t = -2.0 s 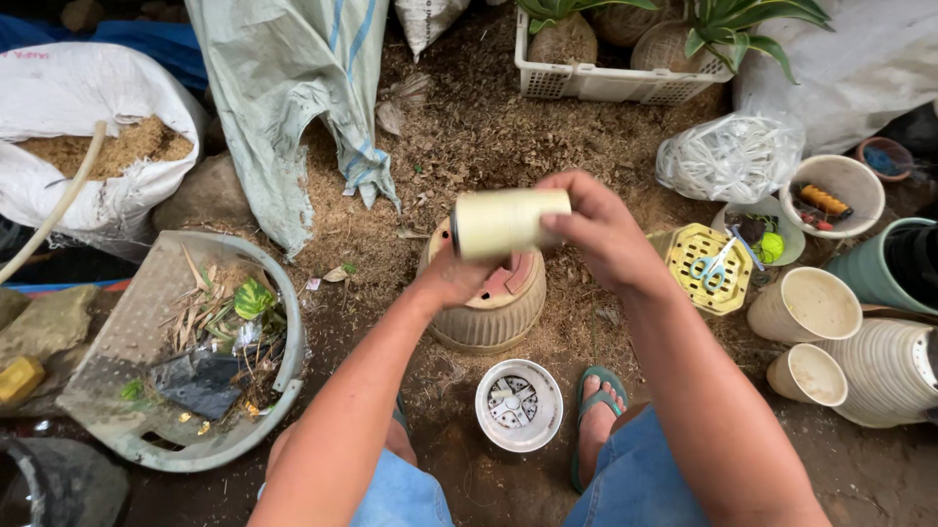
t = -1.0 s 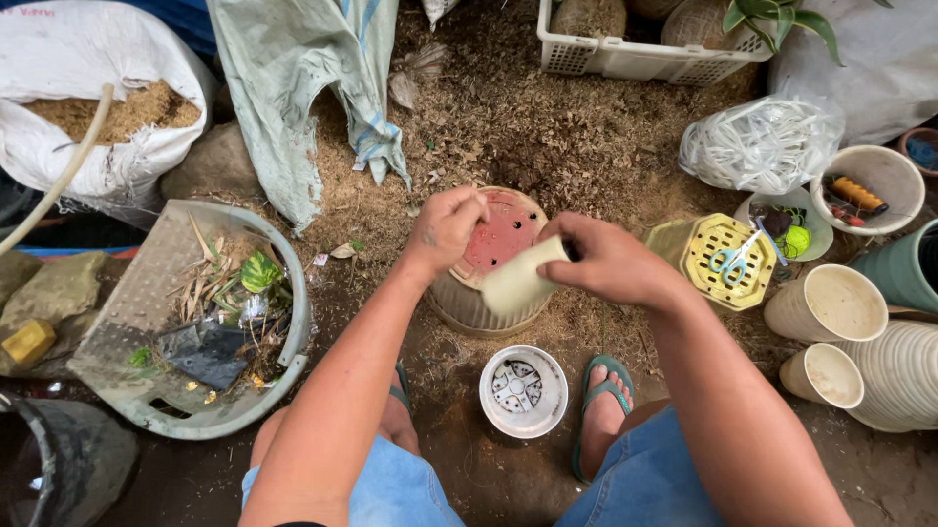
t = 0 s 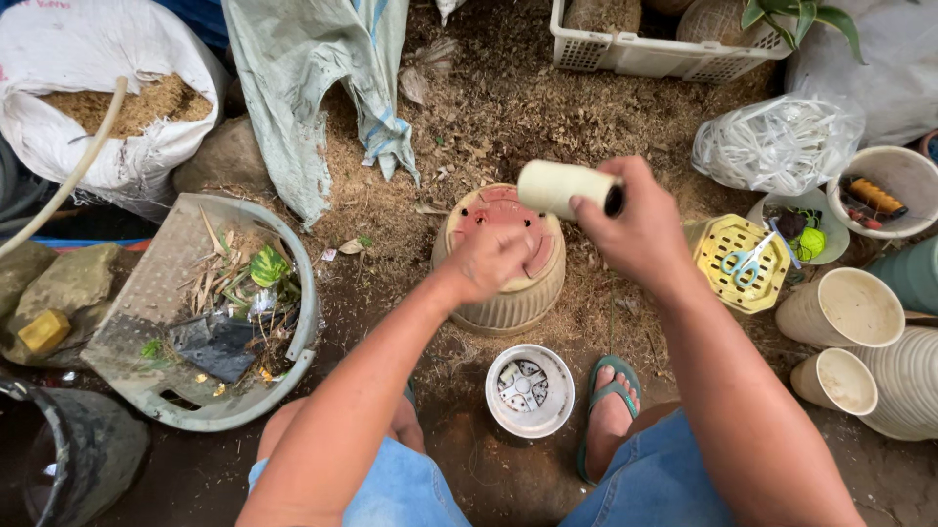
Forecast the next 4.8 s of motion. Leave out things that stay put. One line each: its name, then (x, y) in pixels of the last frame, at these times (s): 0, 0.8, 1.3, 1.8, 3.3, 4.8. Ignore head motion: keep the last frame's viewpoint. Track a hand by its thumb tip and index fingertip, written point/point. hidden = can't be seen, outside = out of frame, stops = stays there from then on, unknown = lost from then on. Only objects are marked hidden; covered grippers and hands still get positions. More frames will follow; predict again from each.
cream thread spool: (569, 190) (569, 210) (560, 194) (549, 246) (553, 260) (541, 214)
left hand: (519, 245)/(513, 264) (530, 262)/(529, 281) (539, 267)/(536, 286) (536, 266)/(535, 282) (515, 240)/(521, 255) (520, 246)/(535, 255)
right hand: (573, 214)/(592, 186) (573, 230)/(590, 205) (572, 217)/(586, 188) (572, 237)/(564, 211) (566, 259)/(571, 229) (589, 216)/(569, 195)

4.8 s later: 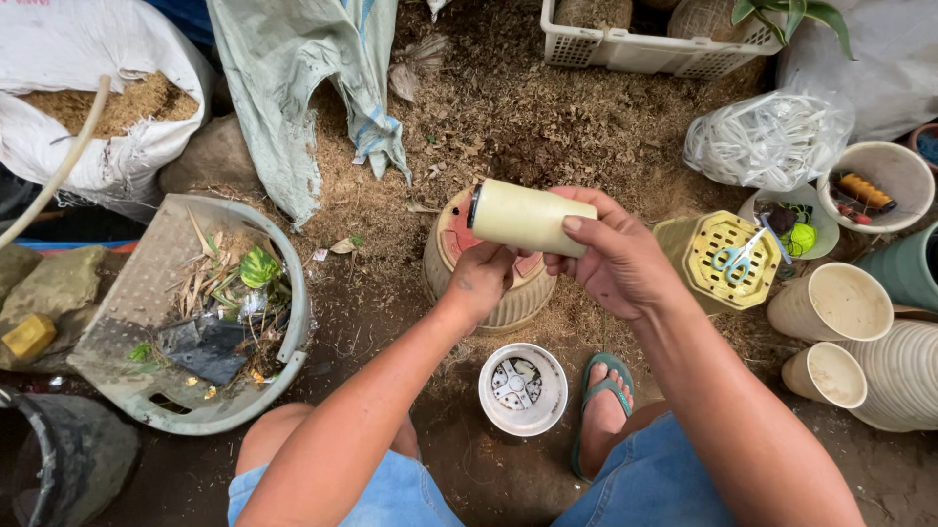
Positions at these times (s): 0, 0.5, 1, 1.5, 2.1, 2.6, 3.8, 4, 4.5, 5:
cream thread spool: (532, 218) (557, 270) (563, 215) (544, 286) (559, 243) (550, 222) (549, 210) (543, 320) (545, 268) (554, 225)
left hand: (513, 248)/(527, 257) (521, 254)/(524, 272) (531, 278)/(531, 296) (524, 277)/(520, 290) (518, 275)/(517, 290) (538, 285)/(538, 302) (544, 288)/(544, 299) (511, 247)/(514, 260) (505, 260)/(512, 271) (536, 283)/(533, 296)
right hand: (581, 219)/(561, 197) (568, 273)/(565, 244) (572, 241)/(582, 200) (570, 265)/(552, 234) (564, 267)/(567, 229) (571, 244)/(573, 211) (565, 237)/(575, 195) (561, 308)/(543, 276) (560, 275)/(559, 239) (564, 247)/(573, 208)

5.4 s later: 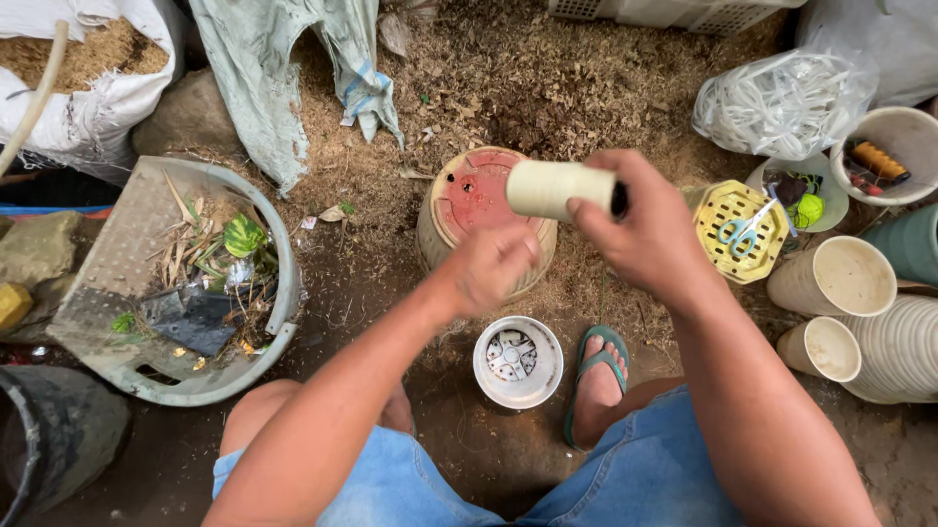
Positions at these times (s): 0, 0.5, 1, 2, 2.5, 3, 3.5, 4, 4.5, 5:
cream thread spool: (566, 192) (561, 201) (547, 286) (554, 274) (571, 167) (544, 232) (553, 218) (555, 202) (577, 216) (575, 254)
left hand: (524, 247)/(527, 261) (539, 266)/(542, 262) (525, 248)/(521, 254) (512, 247)/(511, 241) (533, 248)/(540, 258) (500, 205)/(508, 215) (518, 232)/(520, 246) (525, 260)/(525, 269) (525, 218)/(528, 228) (519, 213)/(519, 228)
right hand: (575, 213)/(589, 173) (579, 215)/(578, 175) (564, 268)/(547, 229) (580, 265)/(559, 239) (586, 184)/(597, 160) (556, 231)/(558, 206) (562, 227)/(572, 200) (610, 192)/(581, 191) (583, 214)/(601, 187) (604, 250)/(604, 216)

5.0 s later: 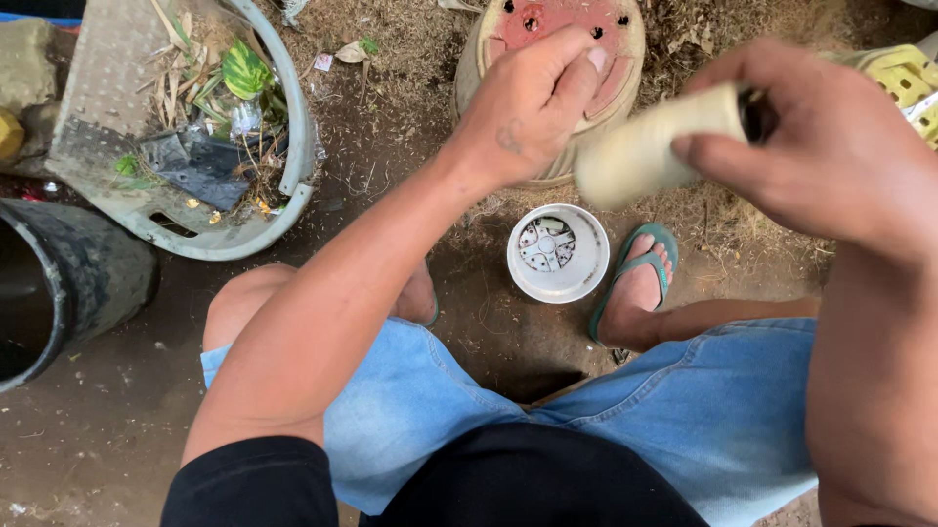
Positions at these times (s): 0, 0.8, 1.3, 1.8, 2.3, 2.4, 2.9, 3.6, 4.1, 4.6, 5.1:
cream thread spool: (667, 145) (626, 195) (643, 145) (673, 68) (657, 46) (633, 130) (677, 41) (646, 158) (612, 205) (634, 132) (659, 86)
left hand: (603, 77)/(594, 101) (606, 89)/(599, 116) (593, 121)/(589, 142) (605, 135)/(598, 160) (611, 174)/(600, 192) (615, 167)/(610, 169) (632, 175)/(628, 196) (591, 132)/(588, 149) (589, 127)/(584, 147) (577, 115)/(575, 139) (587, 152)/(577, 175)
right hand: (713, 144)/(724, 93) (662, 182)/(660, 127) (663, 158)/(680, 96) (680, 105)/(713, 49) (662, 92)/(697, 22) (681, 133)/(681, 74) (748, 36)/outside (697, 131)/(671, 83) (645, 191)/(643, 140) (647, 149)/(665, 97) (665, 116)/(703, 60)

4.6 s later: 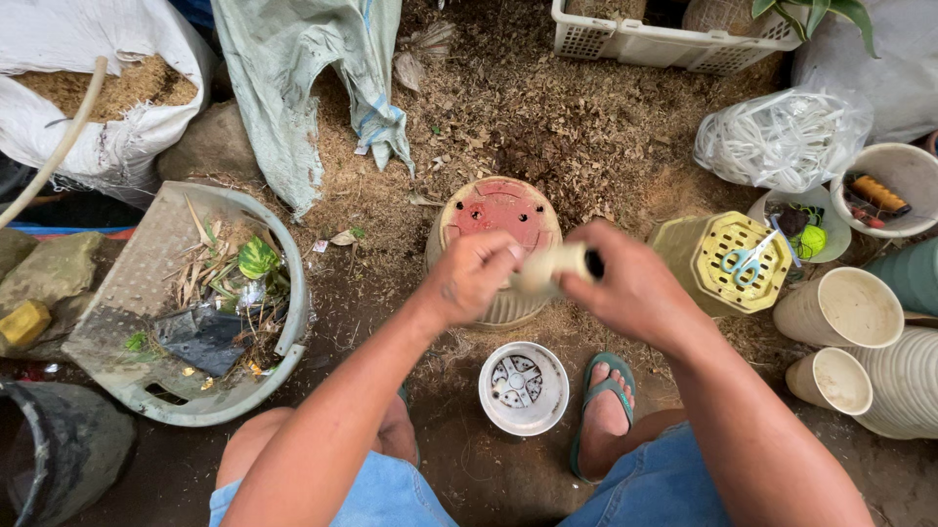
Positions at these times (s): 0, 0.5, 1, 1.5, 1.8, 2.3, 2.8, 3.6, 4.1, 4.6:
cream thread spool: (557, 268) (565, 239) (561, 223) (546, 272) (564, 233) (551, 265) (543, 263) (551, 298) (558, 250) (562, 220)
left hand: (516, 260)/(519, 276) (527, 284)/(525, 301) (535, 298)/(535, 314) (517, 286)/(536, 290) (537, 293)/(540, 308) (557, 318)/(560, 302) (548, 306)/(550, 294) (518, 250)/(520, 264) (516, 264)/(517, 278) (537, 296)/(536, 309)
right hand: (567, 279)/(573, 245) (572, 257)/(588, 222) (577, 253)/(591, 212) (572, 277)/(569, 240) (575, 260)/(589, 220) (577, 272)/(571, 234) (583, 273)/(576, 232) (566, 289)/(564, 251) (564, 262)/(577, 229) (569, 243)/(584, 207)

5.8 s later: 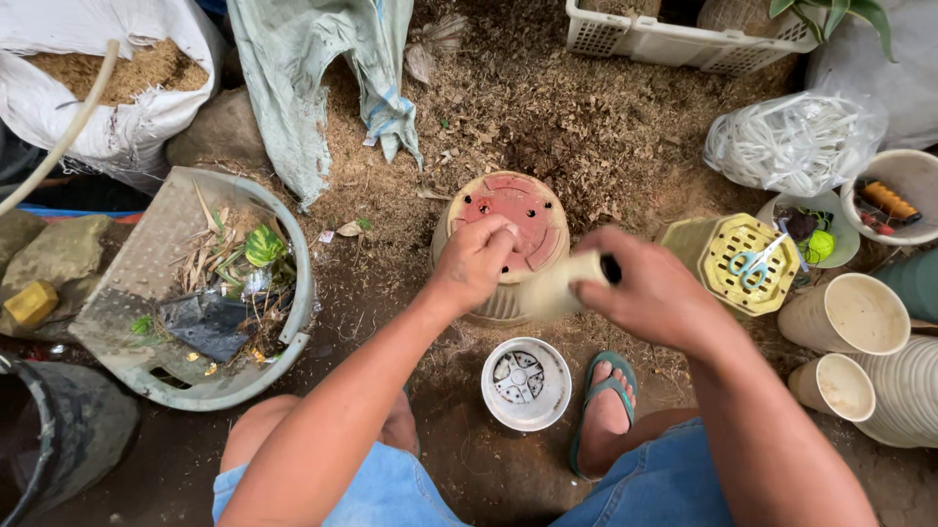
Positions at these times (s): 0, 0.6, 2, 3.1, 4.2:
cream thread spool: (567, 285) (571, 244) (561, 321) (563, 276) (563, 315)
left hand: (514, 239)/(526, 251) (557, 300)/(555, 311) (525, 260)/(532, 276) (560, 309)/(567, 304) (524, 249)/(521, 256)
right hand: (579, 286)/(583, 247) (599, 253)/(595, 226) (577, 318)/(572, 282) (589, 280)/(583, 242) (575, 311)/(572, 275)

